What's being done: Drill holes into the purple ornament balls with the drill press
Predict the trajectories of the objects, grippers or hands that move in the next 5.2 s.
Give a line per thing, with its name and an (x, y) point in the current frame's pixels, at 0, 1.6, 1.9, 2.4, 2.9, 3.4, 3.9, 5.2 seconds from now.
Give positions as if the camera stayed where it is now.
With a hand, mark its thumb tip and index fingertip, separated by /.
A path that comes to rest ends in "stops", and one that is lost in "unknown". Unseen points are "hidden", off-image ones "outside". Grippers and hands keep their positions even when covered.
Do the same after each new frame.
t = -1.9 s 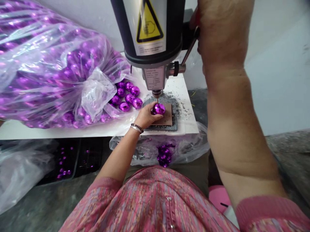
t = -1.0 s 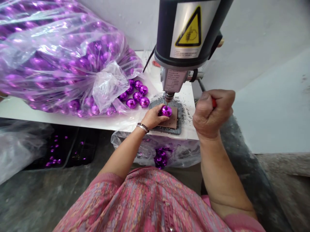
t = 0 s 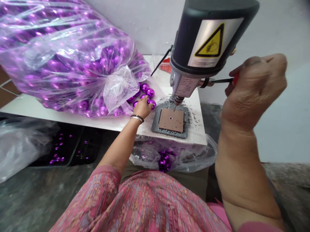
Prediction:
drill press feed lever with red grip: (228, 81) (230, 60) (234, 83) (233, 87) (222, 100) (220, 95) (227, 81) (228, 59)
shiny purple ornament ball: (151, 104) (171, 115) (171, 115) (173, 115) (173, 115) (173, 115) (165, 140) hidden
shiny purple ornament ball: (147, 101) (147, 101) (147, 101) (147, 101) (147, 101) (147, 101) (147, 101) (168, 112)
left hand: (151, 103)/(150, 98) (173, 121)/(171, 107) (173, 121)/(172, 108) (173, 121)/(173, 108) (173, 121)/(173, 108) (174, 121)/(173, 109) (161, 127)/(161, 116) (169, 117)/(167, 108)
right hand: (260, 56)/(243, 74) (250, 13)/(245, 31) (238, 68)/(248, 77) (235, 79)/(235, 89) (226, 98)/(219, 101) (235, 94)/(223, 98) (259, 58)/(245, 75) (242, 14)/(234, 23)

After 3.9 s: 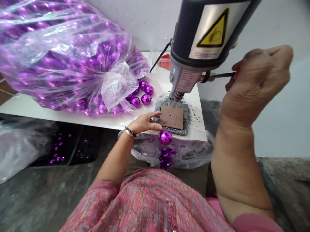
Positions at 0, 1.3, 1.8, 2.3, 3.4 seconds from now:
drill press feed lever with red grip: (229, 75) (229, 52) (232, 55) (236, 59) (218, 93)
shiny purple ornament ball: (146, 99) (167, 109) (170, 111) (173, 111) (173, 112)
left hand: (161, 124)/(161, 113) (169, 115)/(167, 105) (169, 117)/(171, 105) (173, 119)/(173, 104) (172, 119)/(174, 106)
right hand: (263, 49)/(248, 68) (245, 2)/(236, 13) unknown

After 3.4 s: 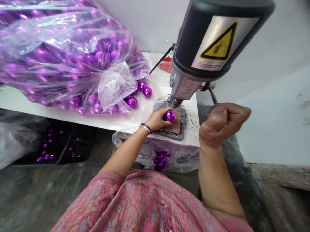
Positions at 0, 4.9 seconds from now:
drill press feed lever with red grip: (216, 103) (233, 65)
right hand: (215, 112)/(212, 111) (283, 5)/(262, 37)

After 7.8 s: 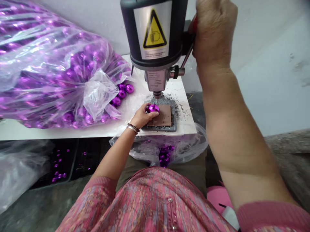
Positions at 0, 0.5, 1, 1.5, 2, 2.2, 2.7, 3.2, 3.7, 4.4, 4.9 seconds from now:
drill press feed lever with red grip: (191, 40) (191, 41) (193, 72) (188, 87) (186, 91) (194, 52) (196, 47) (197, 46) (196, 46) (193, 45) (193, 46)
shiny purple ornament ball: (154, 110) (159, 111) (159, 111) (159, 111) (160, 111) (159, 113) (157, 151) hidden hidden hidden hidden
shiny purple ornament ball: (116, 101) (116, 101) (116, 101) (116, 101) (116, 101) (116, 101) (116, 101) (127, 104) (142, 107) (152, 109) (156, 110)
left hand: (158, 113)/(153, 105) (161, 117)/(160, 106) (163, 117)/(160, 104) (163, 117)/(160, 104) (162, 117)/(161, 104) (161, 120)/(160, 106) (131, 104)/(132, 99) (123, 105)/(120, 99) (141, 106)/(145, 102) (154, 112)/(153, 104) (158, 115)/(156, 108)
right hand: outside/(203, 13) outside/(205, 11) (202, 56)/(205, 69) (192, 90)/(186, 91) (197, 90)/(188, 92) (214, 6)/(206, 36) outside/(206, 23) outside/(205, 20) outside/(206, 18) outside/(205, 5) unknown

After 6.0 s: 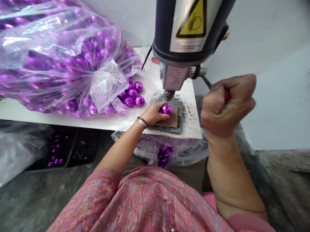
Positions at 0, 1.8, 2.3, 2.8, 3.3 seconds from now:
drill press feed lever with red grip: (215, 90) hidden (219, 44) stops
shiny purple ornament ball: (140, 101) (144, 100) (159, 109) (162, 109) (167, 110)
left hand: (168, 116)/(167, 109) (147, 106)/(145, 94) (161, 112)/(159, 105) (164, 112)/(163, 106) (169, 116)/(168, 109)

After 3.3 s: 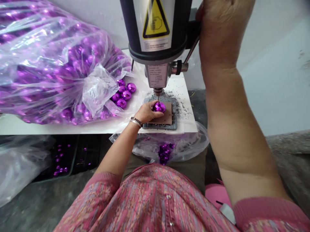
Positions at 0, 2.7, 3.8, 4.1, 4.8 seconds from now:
drill press feed lever with red grip: (195, 40) (200, 29) (197, 42) (196, 62) (191, 86)
shiny purple ornament ball: (131, 88) (148, 107) (160, 109) stops
left hand: (163, 114)/(161, 107) (148, 107)/(149, 104) (161, 114)/(160, 104) stops
right hand: outside outside outside (213, 32)/(215, 49) (195, 89)/(191, 89)

